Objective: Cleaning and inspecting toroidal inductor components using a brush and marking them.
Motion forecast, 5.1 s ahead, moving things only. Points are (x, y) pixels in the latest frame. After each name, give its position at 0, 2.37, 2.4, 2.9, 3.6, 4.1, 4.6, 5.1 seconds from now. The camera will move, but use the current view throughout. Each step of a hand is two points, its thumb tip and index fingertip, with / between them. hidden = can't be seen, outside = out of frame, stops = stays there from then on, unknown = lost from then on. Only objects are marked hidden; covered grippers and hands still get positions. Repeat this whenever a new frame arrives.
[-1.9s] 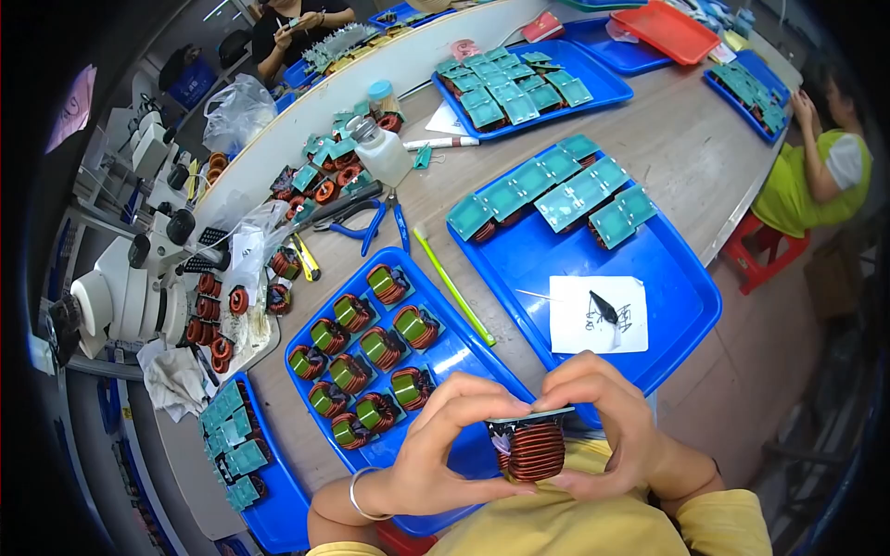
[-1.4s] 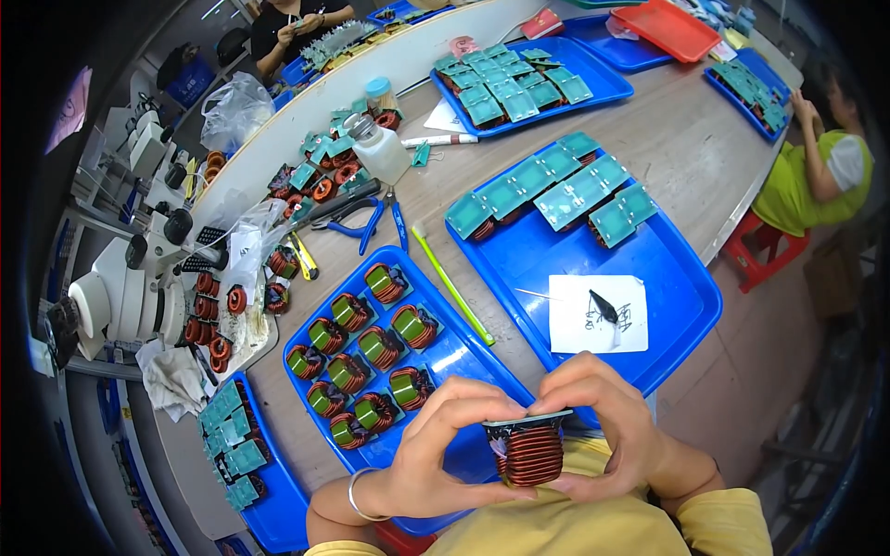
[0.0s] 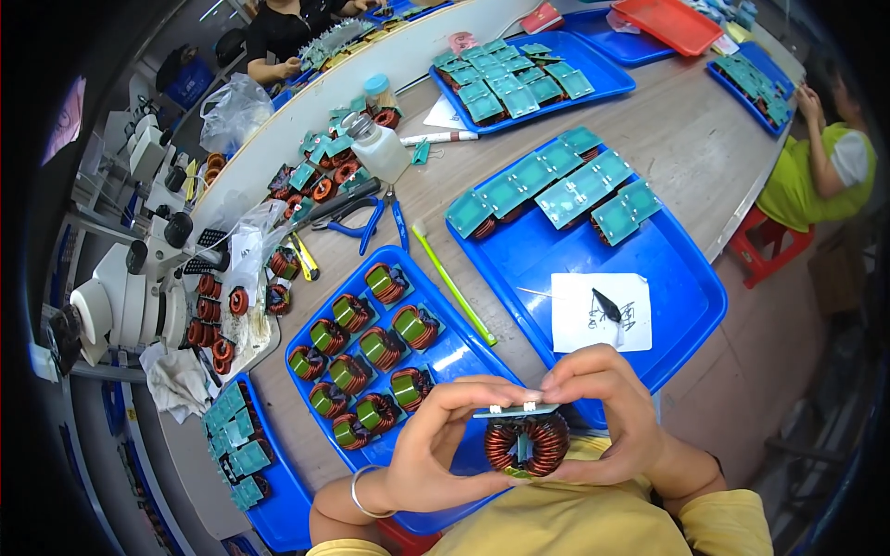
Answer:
toroidal inductor on green board: (526, 439) (259, 490) stops
toroidal inductor on green board: (613, 220) (576, 325) (577, 336) (525, 514) (510, 461) (496, 451) (483, 453) (416, 450)
left hand: (526, 486)/(502, 404) (269, 500)/(242, 476) (267, 498)/(238, 473) (526, 525)/(527, 442) (529, 489)/(501, 422) (528, 482)/(497, 418) (520, 472)/(489, 413) (492, 466)/(426, 406)
right hand: (540, 469)/(549, 394) (604, 351)/(591, 249) (598, 369)/(583, 256) (570, 500)/(486, 373) (539, 480)/(532, 414) (533, 469)/(533, 445) (602, 362)/(593, 381) (437, 259)/(441, 257)

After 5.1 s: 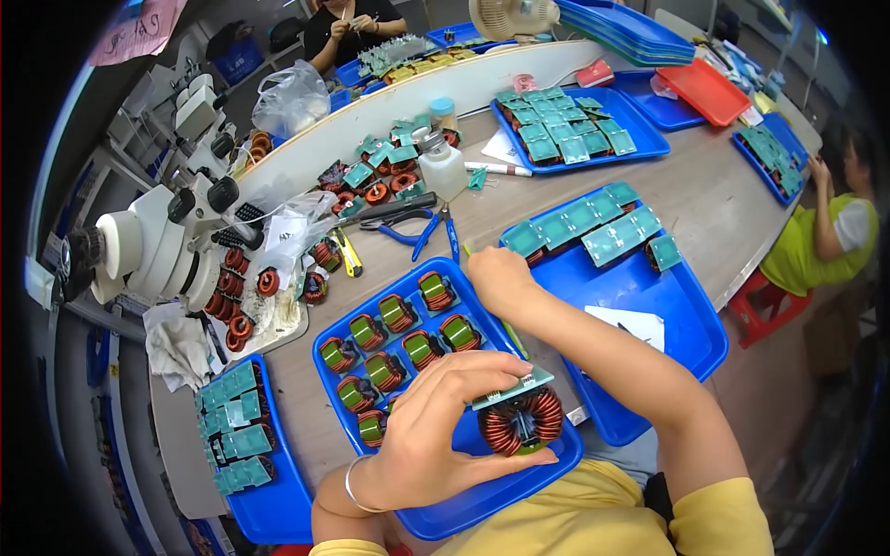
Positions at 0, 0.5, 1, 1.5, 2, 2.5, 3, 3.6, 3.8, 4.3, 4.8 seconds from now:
green cleaning brush: (489, 295) (663, 347) (576, 417) (625, 384) (586, 436) (638, 359) (607, 388) (634, 392) (590, 425) (638, 351) (602, 382)
toroidal inductor on green board: (519, 414) (531, 405) (552, 404) (573, 428) (560, 417) (541, 404) (556, 419) (578, 419) (552, 402) (560, 387) (558, 410)
left hand: (544, 453)/(514, 384) (548, 439)/(527, 380) (555, 431)/(535, 377) (559, 481)/(564, 396) (559, 451)/(553, 392) (553, 442)/(526, 376) (554, 469)/(547, 377) (570, 469)/(551, 371) (551, 437)/(547, 373) (546, 433)/(532, 365) (548, 455)/(559, 367)
right hand: (481, 278)/(483, 277) (659, 364)/(646, 361) (600, 432)/(598, 428) (563, 476)/(590, 395) (609, 444)/(621, 426) (640, 376)/(631, 385) (561, 471)/(574, 382) (578, 463)/(591, 382) (606, 447)/(613, 411) (649, 360)/(647, 367) (553, 462)/(562, 384)

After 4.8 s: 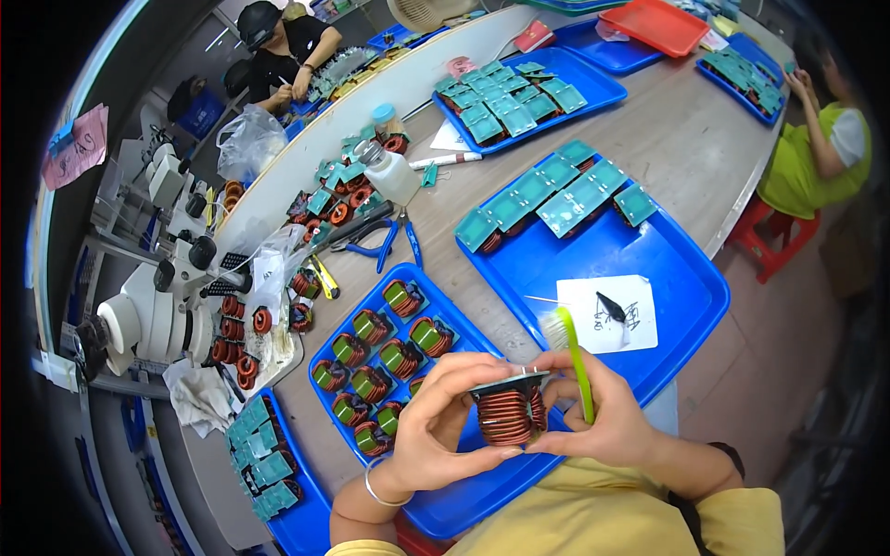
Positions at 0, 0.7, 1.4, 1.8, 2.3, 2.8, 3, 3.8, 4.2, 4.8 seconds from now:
green cleaning brush: (578, 364) (572, 403) (612, 265) (574, 219) (574, 224) (566, 341) (549, 386) (555, 440) (562, 431) (578, 379)
toroidal inductor on green board: (510, 409) (506, 381) (442, 406) (248, 480) (290, 493) (296, 489) stops
toroidal inductor on green board: (559, 214) (559, 214) (559, 214) (561, 227) (564, 243) (541, 426) (525, 476) (499, 418) (495, 422) (518, 429)
left hand: (516, 454)/(502, 363) (490, 413)/(498, 347) (432, 441)/(423, 364) (268, 479)/(232, 465) (315, 504)/(280, 482) (477, 503)/(430, 416) (537, 505)/(533, 426) (522, 436)/(490, 395) (524, 448)/(495, 391) (536, 470)/(510, 397)
right hand: (529, 458)/(531, 374) (587, 430)/(590, 408) (622, 300)/(628, 304) (595, 225)/(563, 198) (590, 265)/(569, 214) (586, 435)/(507, 343) (570, 471)/(500, 375) (577, 456)/(583, 452) (590, 460)/(595, 453) (539, 460)/(543, 390)

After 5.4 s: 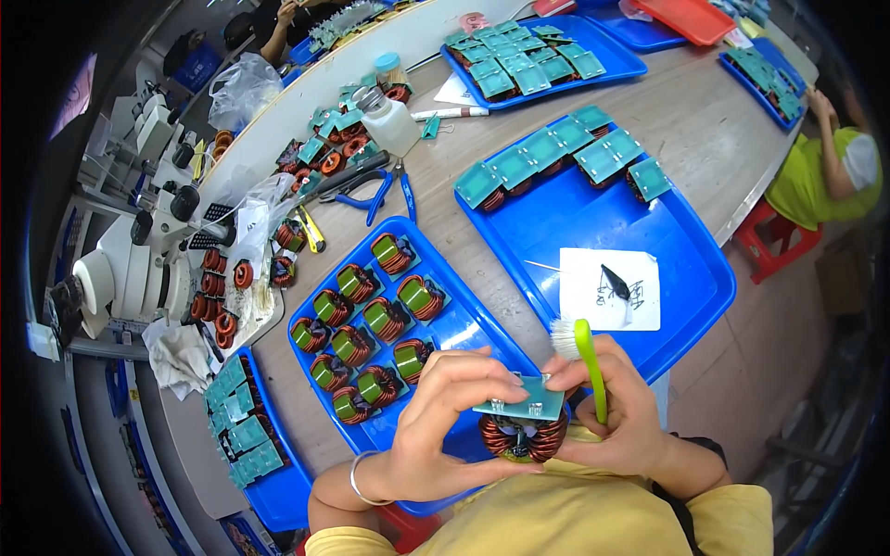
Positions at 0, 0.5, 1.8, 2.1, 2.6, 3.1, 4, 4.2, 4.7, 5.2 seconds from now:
green cleaning brush: (592, 368) (591, 371) (599, 321) (596, 298) (585, 351) (598, 365) (536, 418) (586, 367) (595, 170) outside
toroidal inductor on green board: (523, 421) (533, 429) (494, 380) (492, 378) (518, 403) (529, 412) (471, 362) (468, 363) (576, 190) outside
left hand: (533, 466)/(518, 388) (531, 473)/(523, 375) (502, 432)/(479, 349) (498, 430)/(472, 336) (512, 452)/(493, 359) (525, 467)/(507, 364) (459, 409)/(467, 318) (419, 378)/(481, 326) (451, 351)/(508, 324) (479, 408)/(515, 377)
right hand: (541, 452)/(548, 381) (542, 469)/(553, 377) (602, 373)/(598, 371) (572, 365)/(581, 330) (527, 449)/(541, 359) (528, 462)/(548, 369) (559, 426)/(561, 411) (577, 416)/(564, 359) (580, 250)/(574, 163) (531, 4)/(558, 1)

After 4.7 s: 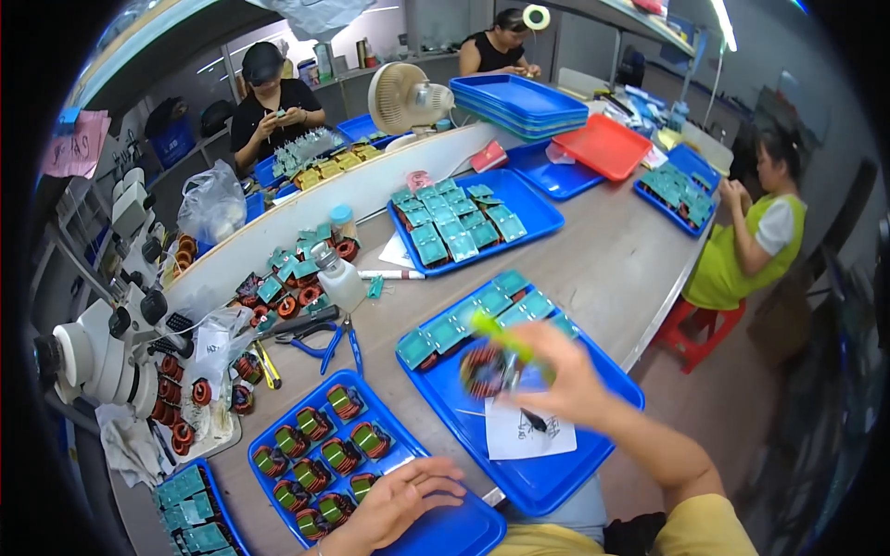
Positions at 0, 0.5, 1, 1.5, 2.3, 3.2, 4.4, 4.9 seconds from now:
green cleaning brush: (510, 343) (483, 140) (475, 159) (581, 328) (500, 336) outside (504, 497) (491, 535)
toroidal inductor on green board: (494, 370) (485, 158) (483, 183) (474, 192) stops
toroidal inductor on green board: (516, 323) (516, 323) (516, 323) (516, 323) (510, 357) (428, 520) (445, 539) (453, 530)
left hand: (406, 483)/(448, 460) (432, 522)/(458, 499) (430, 520)/(454, 496) (468, 520)/(477, 496) (443, 498)/(442, 470) (457, 530)/(427, 494) outside/(451, 503) (465, 550)/(448, 507)
right hand: (500, 404)/(494, 340) (471, 163)/(494, 157) (470, 174)/(486, 168) (593, 344)/(587, 330) (517, 377)/(505, 334) outside outside/(468, 501) (513, 541)/(527, 525)

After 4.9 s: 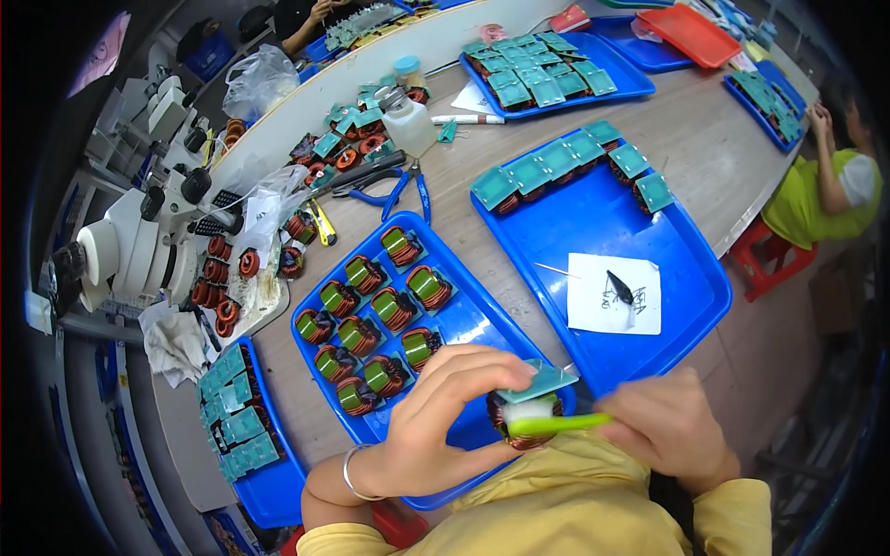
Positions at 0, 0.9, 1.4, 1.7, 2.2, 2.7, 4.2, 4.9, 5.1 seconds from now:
green cleaning brush: (563, 423) (599, 354) (572, 389) (620, 302) (599, 354) (593, 361) (630, 52) (630, 74) (648, 167)
toroidal inductor on green board: (528, 407) (528, 398) (514, 386) (519, 388) (533, 400) (543, 408) (636, 72) (620, 72) (620, 72)
left hand: (531, 439)/(525, 373) (524, 451)/(503, 347) (527, 425)/(509, 349) (529, 429)/(512, 343) (525, 457)/(521, 354) (532, 462)/(535, 362) (498, 341)/(485, 306) (485, 330)/(492, 303) (497, 332)/(503, 315)
right hand: (588, 434)/(606, 415) (532, 436)/(553, 350) (590, 421)/(606, 398) (625, 340)/(625, 336) (551, 449)/(567, 362) (571, 452)/(593, 365) (636, 85)/(631, 57) (630, 104)/(642, 93) (648, 216)/(663, 168)

